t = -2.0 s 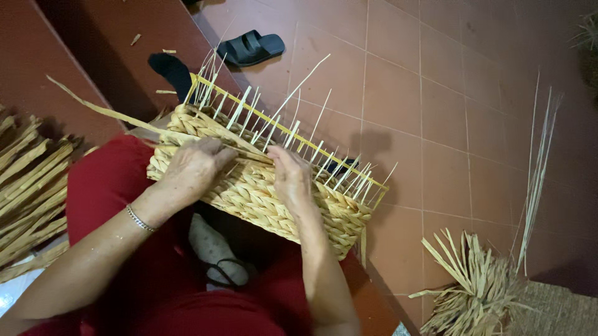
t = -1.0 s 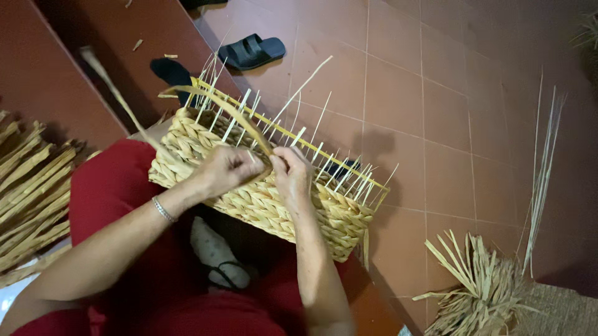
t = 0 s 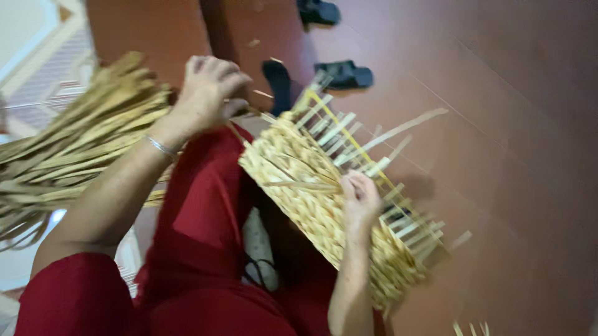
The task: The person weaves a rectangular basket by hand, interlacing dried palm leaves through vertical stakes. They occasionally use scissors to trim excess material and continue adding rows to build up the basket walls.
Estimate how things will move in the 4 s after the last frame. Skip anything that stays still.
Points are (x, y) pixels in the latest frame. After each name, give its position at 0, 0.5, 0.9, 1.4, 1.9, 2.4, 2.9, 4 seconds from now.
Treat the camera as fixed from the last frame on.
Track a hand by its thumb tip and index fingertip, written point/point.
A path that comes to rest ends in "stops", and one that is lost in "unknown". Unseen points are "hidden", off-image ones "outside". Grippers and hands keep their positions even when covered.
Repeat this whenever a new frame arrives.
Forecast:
long dried leaf strand: (245, 142) (244, 136) (244, 138) (229, 130) (227, 129) (226, 132) hidden hidden
long dried leaf strand: hidden hidden (209, 103) (241, 132) (240, 125) (249, 128) (239, 85) (261, 106)
left hand: (244, 105)/(248, 90) (157, 113)/(152, 109) (207, 103)/(210, 103) (340, 180)/(337, 169) (330, 186)/(334, 183) (301, 192)/(302, 180) (328, 165)/(341, 152) (321, 176)/(320, 180)
right hand: (345, 178)/(353, 171) (349, 180)/(354, 176) (346, 179)/(350, 176) (343, 195)/(346, 193) (347, 192)/(347, 191) (345, 181)/(354, 170) (335, 183)/(337, 178) (340, 173)/(342, 176)

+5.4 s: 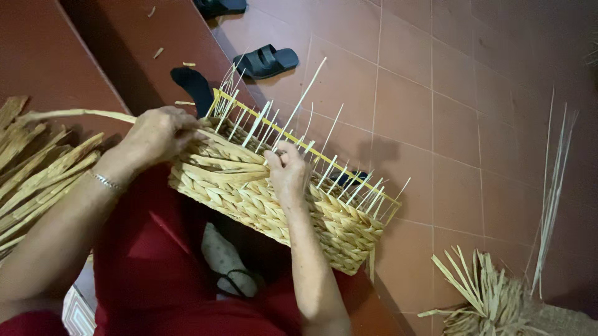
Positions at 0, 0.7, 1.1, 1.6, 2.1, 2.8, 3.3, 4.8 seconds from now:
long dried leaf strand: (126, 118) (177, 103) (167, 97) (213, 80) (217, 102) (156, 133) (195, 123) (146, 88)
left hand: (199, 143)/(202, 129) (223, 175)/(230, 157) (234, 153)/(238, 144) (250, 155)/(252, 143) (250, 155)/(253, 166) (224, 154)/(220, 151) (233, 189)/(229, 163) (235, 152)/(241, 130)
right hand: (270, 153)/(276, 146) (268, 166)/(262, 155) (257, 170)/(256, 158) (269, 159)/(267, 155) (263, 154)/(260, 149) (263, 146)/(263, 150) (256, 144)/(251, 138) (255, 155)/(246, 148)

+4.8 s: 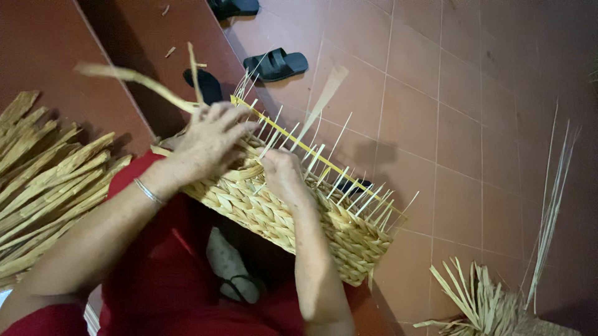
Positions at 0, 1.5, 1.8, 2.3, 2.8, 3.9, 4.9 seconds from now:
rectangular woven basket with yellow frame: (287, 200) (287, 199) (288, 198) (288, 199) (288, 198) (282, 193) (299, 196)
long dried leaf strand: (159, 89) (157, 90) (234, 60) (229, 55) (163, 101) hidden (179, 121)
left hand: (245, 157)/(252, 135) (223, 133)/(229, 122) (244, 148)/(245, 139) (232, 138)/(239, 146) (226, 133)/(214, 120) (202, 134)/(196, 136) (205, 176)/(198, 174)
right hand: (263, 160)/(254, 153) (255, 156)/(254, 144) (258, 149)/(260, 148) (257, 147)/(253, 142) (252, 139)/(252, 142) (369, 248)/(374, 239) (390, 223)/(392, 218)

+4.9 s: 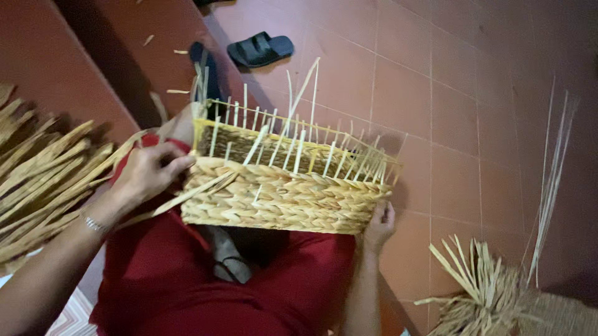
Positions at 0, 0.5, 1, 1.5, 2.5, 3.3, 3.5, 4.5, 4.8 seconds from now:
rectangular woven basket with yellow frame: (288, 177) (290, 176) (292, 175) (290, 172) (288, 175) (286, 165) (289, 166) (284, 171) (283, 170)
long dried leaf strand: (159, 107) (180, 149) (161, 145) (197, 133) (140, 90) (163, 137) (124, 126) (105, 124) (115, 120)
long dried leaf strand: hidden hidden hidden hidden hidden hidden (2, 143) (72, 154) (102, 161)
left hand: (191, 162)/(184, 160) (157, 147)/(144, 137) (192, 191)/(191, 178) (170, 135)/(173, 123) (205, 170)/(208, 170) (147, 134)/(142, 129) (31, 123)/(28, 114) (168, 139)/(165, 130) (219, 155)/(212, 148)
right hand: (382, 200)/(384, 196) (261, 172)/(261, 161) (237, 141)/(235, 137) (224, 154)/(224, 145) (227, 145)/(225, 137) (226, 138)/(224, 129) (228, 138)/(227, 127) (230, 148)/(229, 143) (229, 159)/(225, 156)

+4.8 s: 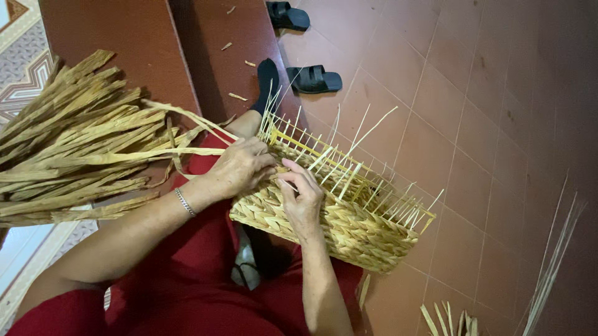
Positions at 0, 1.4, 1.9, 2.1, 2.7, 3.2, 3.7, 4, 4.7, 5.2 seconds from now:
rectangular woven basket with yellow frame: (327, 203) (327, 202) (328, 201) (327, 200) (327, 200) (325, 204) (317, 204) (309, 203) (318, 207) (334, 209)
long dried leaf strand: (201, 119) (208, 118) (262, 133) (216, 95) (216, 88) (216, 88) (204, 84) (199, 71) (207, 118) (242, 259)
long dried leaf strand: (178, 151) (208, 152) (176, 149) (181, 146) (185, 142) (171, 148) (187, 162) (186, 154) (193, 155) (189, 150)
left hand: (273, 172)/(268, 164) (196, 127)/(187, 109) (254, 151)/(264, 140) (266, 143)/(276, 136) (268, 135)/(275, 130) (249, 133)/(252, 133) (212, 119)/(216, 113) (211, 117)/(213, 121) (212, 108)/(217, 114) (269, 219)/(288, 205)
right hand: (284, 180)/(282, 176) (273, 159)/(275, 159) (280, 154)/(281, 147) (272, 155)/(274, 148) (271, 159)/(274, 150) (409, 240)/(410, 237) (398, 255)/(393, 253) (392, 268)/(391, 265) (396, 266)/(398, 262) (304, 188)/(294, 185)

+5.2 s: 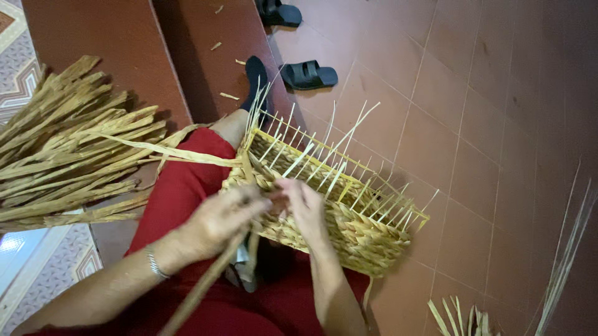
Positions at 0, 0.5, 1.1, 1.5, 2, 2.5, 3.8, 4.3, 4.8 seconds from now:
rectangular woven basket with yellow frame: (322, 203) (324, 198) (320, 201) (318, 201) (319, 201) (316, 198) (301, 210) (303, 206) (306, 206)
long dried leaf strand: (224, 257) (264, 164) (264, 167) (263, 170) (269, 205) (268, 205) (232, 243) (236, 244) (246, 197)
long dried leaf strand: (173, 152) (175, 150) (184, 98) (208, 83) (212, 76) (218, 93) (228, 121) (218, 130) (276, 185)
left hand: (252, 216)/(268, 201) (239, 184)/(223, 160) (244, 142)/(247, 142) (258, 151)/(250, 134) (260, 151)/(255, 139) (260, 152)/(253, 135) (229, 165)/(230, 162) (220, 172)/(224, 172) (220, 165)/(222, 170)
right hand: (290, 185)/(281, 182) (273, 169)/(270, 161) (271, 176)/(272, 173) (264, 178)/(266, 177) (271, 152)/(263, 144) (272, 152)/(259, 141) (227, 167)/(230, 171) (234, 190)/(240, 194) (252, 229)/(258, 222)

